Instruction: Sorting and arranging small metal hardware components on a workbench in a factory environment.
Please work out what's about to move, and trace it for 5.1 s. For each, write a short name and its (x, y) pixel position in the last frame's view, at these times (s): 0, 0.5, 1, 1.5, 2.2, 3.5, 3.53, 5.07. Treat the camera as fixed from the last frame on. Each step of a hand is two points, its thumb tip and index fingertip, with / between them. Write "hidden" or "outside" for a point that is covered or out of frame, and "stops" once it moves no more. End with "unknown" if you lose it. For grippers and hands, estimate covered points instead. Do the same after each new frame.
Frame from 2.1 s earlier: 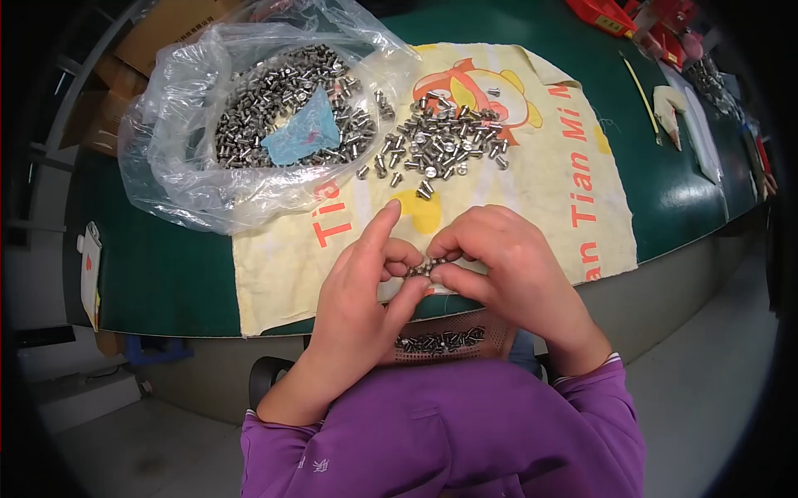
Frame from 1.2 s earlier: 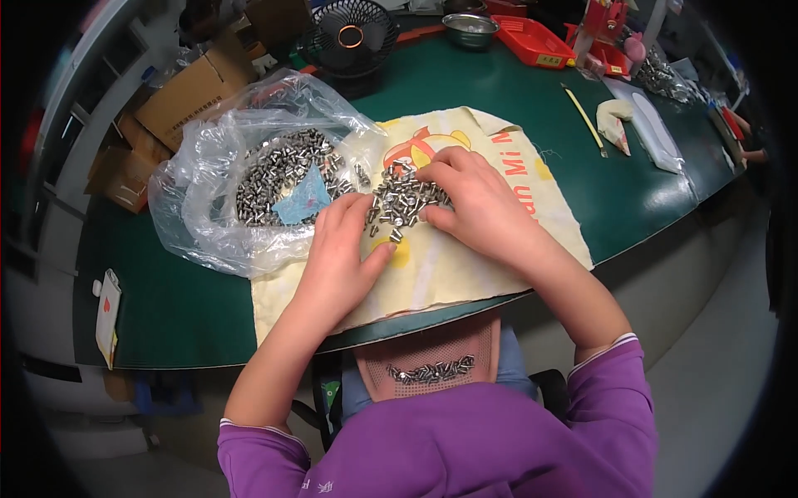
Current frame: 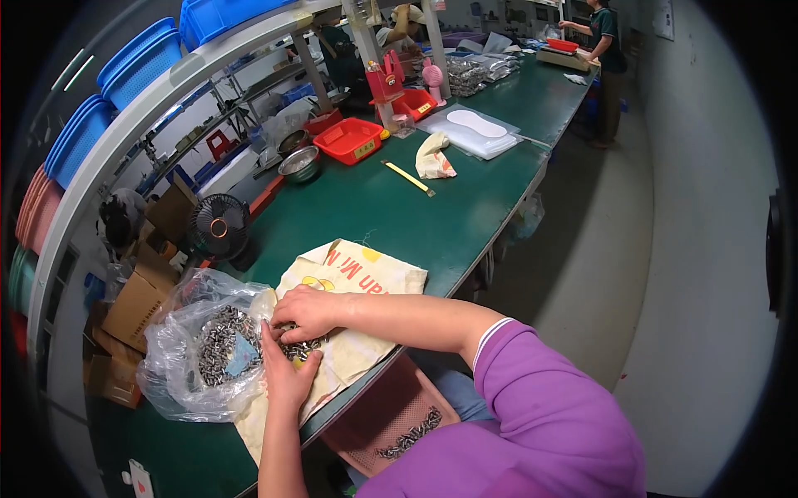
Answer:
yellow printed cloth: (330, 339) (330, 339) (330, 339) (330, 339) (330, 339) (330, 339) (330, 339) (349, 321)
pile of loose metal screws: (301, 344) (302, 343) (305, 343) (306, 341) (305, 339) (304, 337) (305, 333) (319, 324)
left hand: (319, 355)/(262, 321) (313, 359)/(274, 319) (319, 353)/(275, 320) (318, 356)/(279, 321) (314, 353)/(278, 318) (316, 349)/(278, 314) (316, 349)/(280, 315) (333, 362)/(311, 328)
right hand: (287, 343)/(277, 327) (289, 328)/(282, 323) (294, 331)/(291, 324) (292, 327)/(289, 316) (293, 326)/(296, 316) (294, 320)/(291, 314) (296, 313)/(292, 305) (342, 241)/(335, 236)

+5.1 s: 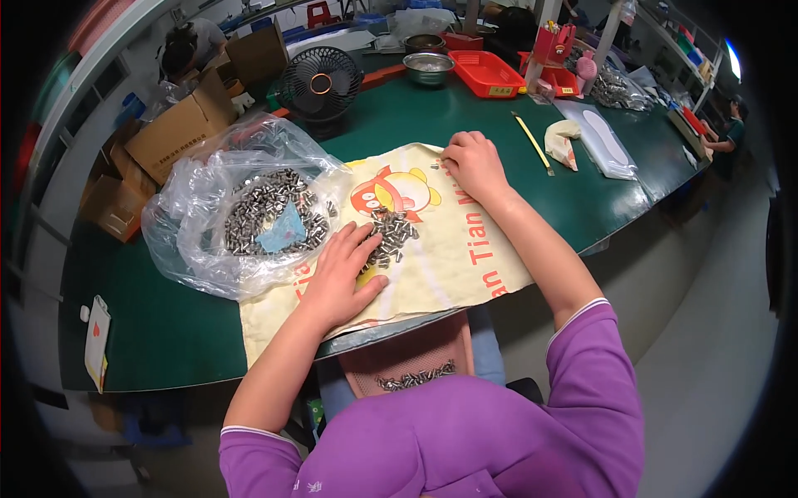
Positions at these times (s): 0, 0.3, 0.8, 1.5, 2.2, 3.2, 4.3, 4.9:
yellow printed cloth: (405, 243) (400, 247) (391, 253) stops
pile of loose metal screws: (389, 237) (383, 242) (361, 249) (371, 242) (381, 240) stops
small bunch of metal screws: hidden hidden hidden hidden (373, 284) (382, 294) (380, 301) (380, 304)
left hand: (381, 281)/(376, 236) (375, 278)/(358, 219) (359, 281)/(336, 247) (359, 296)/(353, 267) (373, 308)/(363, 283) (375, 303)/(373, 286) (364, 310)/(376, 271) (378, 317)/(377, 268)
right hand: (443, 163)/(438, 155) (438, 167)/(437, 166) (379, 256)/(369, 233) (384, 292)/(373, 276) (400, 294)/(393, 277) (400, 298)/(406, 285) (398, 306)/(396, 295) (397, 305)/(398, 294)

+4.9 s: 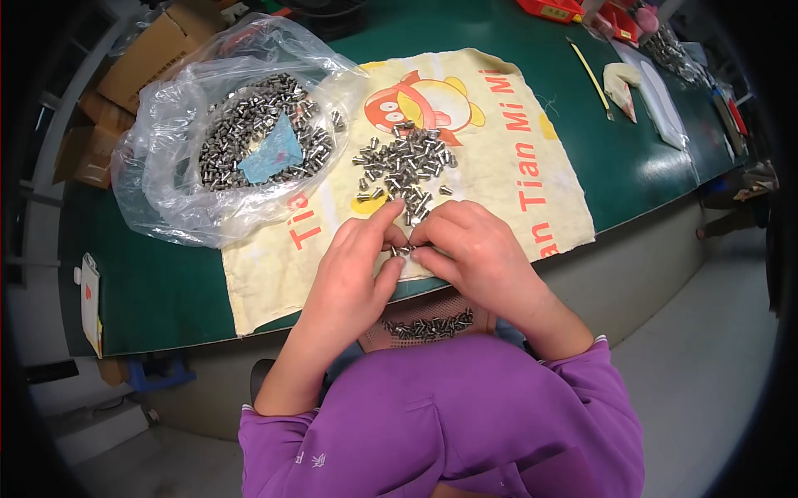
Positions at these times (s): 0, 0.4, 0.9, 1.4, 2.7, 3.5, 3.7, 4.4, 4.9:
small bunch of metal screws: (400, 250) (400, 256) (401, 259) (404, 260) (391, 260) (399, 259) (400, 264) stops
left hand: (396, 265)/(400, 203) (395, 272)/(388, 205) (399, 273)/(389, 204) (397, 276)/(388, 204) (367, 274)/(363, 204) (393, 271)/(369, 202) stops
right hand: (423, 253)/(426, 240) (422, 268)/(425, 255) (423, 266)/(427, 256) (423, 269)/(421, 249) (414, 278)/(418, 263) (420, 263)/(433, 253) (419, 269)/(434, 258) (422, 273)/(427, 257) (419, 274)/(421, 258)

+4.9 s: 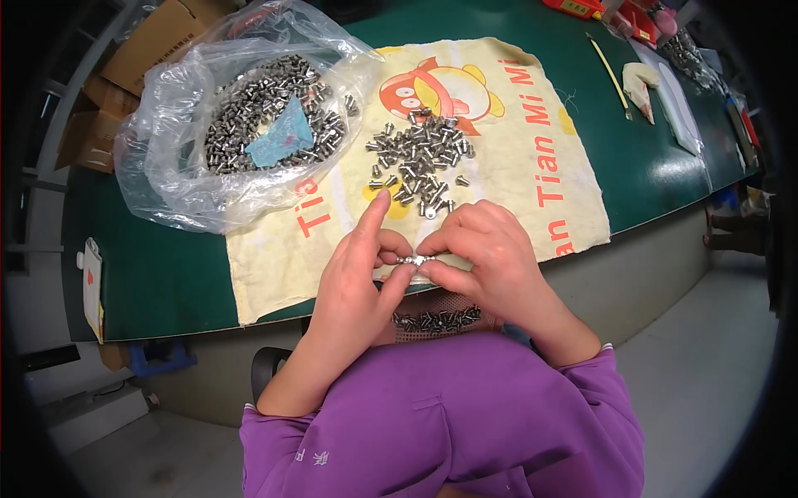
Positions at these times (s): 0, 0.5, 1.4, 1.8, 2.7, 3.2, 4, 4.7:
small bunch of metal screws: hidden hidden (418, 229) (396, 232) (410, 235) (410, 236) (419, 248) (420, 248)
left hand: (403, 269)/(384, 189) (407, 251)/(396, 175) (397, 246)/(403, 183) (385, 244)/(391, 184) (398, 247)/(406, 185) (403, 250)/(399, 181) (407, 262)/(403, 193) (395, 270)/(379, 195)
right hand: (431, 267)/(434, 251) (454, 235)/(458, 205) (434, 233)/(435, 219) (428, 228)/(425, 212) (451, 235)/(439, 215) (451, 233)/(432, 223) (450, 251)/(444, 225) (455, 239)/(459, 227)

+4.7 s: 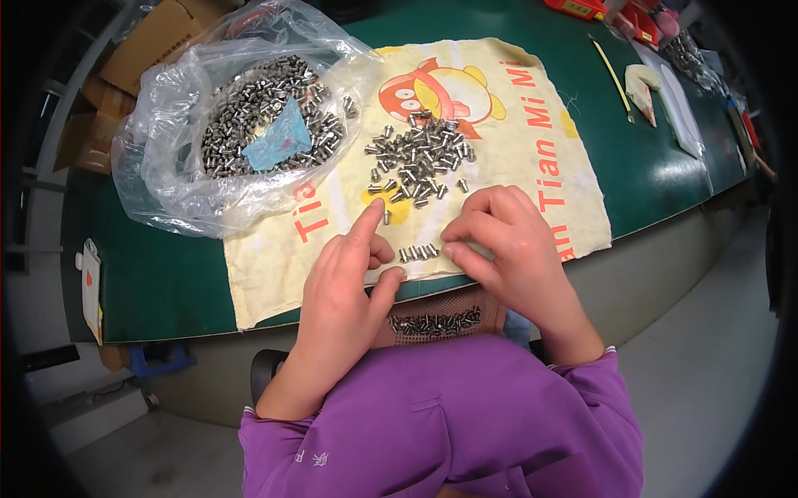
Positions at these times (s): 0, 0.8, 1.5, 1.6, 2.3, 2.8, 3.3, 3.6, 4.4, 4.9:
small bunch of metal screws: (419, 253) (405, 255) (409, 255) (408, 256) (396, 260) (397, 265) (396, 267) (395, 265) hidden hidden
left hand: (394, 275)/(378, 199) (386, 266)/(376, 198) (391, 272)/(383, 207) (389, 273)/(378, 207) (373, 266)/(363, 197) (383, 274)/(364, 201) (384, 277)/(366, 202) (385, 274)/(365, 198) (379, 251)/(358, 179) (402, 234)/(396, 169)
right hand: (455, 244)/(459, 232) (434, 265)/(440, 252) (438, 265)/(442, 251) (436, 266)/(441, 253) (419, 270)/(428, 258) (419, 272)/(431, 263) (419, 275)/(430, 264) (418, 273)/(425, 260) (450, 229)/(449, 204) (434, 226)/(432, 204)

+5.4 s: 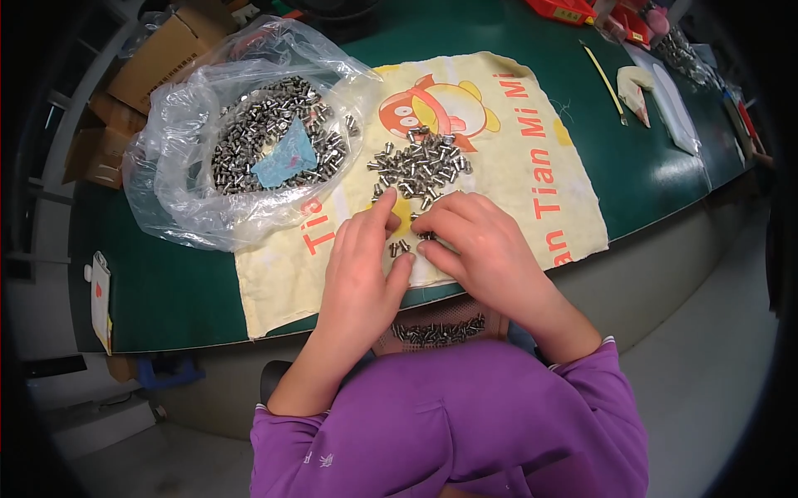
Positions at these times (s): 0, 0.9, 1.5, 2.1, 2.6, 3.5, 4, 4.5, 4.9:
small bunch of metal screws: (408, 245) (422, 255) (416, 255) (419, 267) (419, 269) (405, 273) stops
left hand: (400, 256)/(396, 193) (388, 257)/(398, 200) (393, 269)/(387, 197) (403, 279)/(398, 209) (389, 287)/(381, 270) (389, 280)/(382, 226) (395, 290)/(378, 221) (392, 289)/(374, 213) (391, 289)/(375, 214)
right hand: (432, 246)/(427, 229) (439, 268)/(433, 249) (436, 262)/(431, 246) (436, 275)/(427, 257) (447, 280)/(449, 266) (425, 278)/(429, 255) (420, 288)/(420, 261) (425, 287)/(421, 263) (418, 293)/(418, 266)

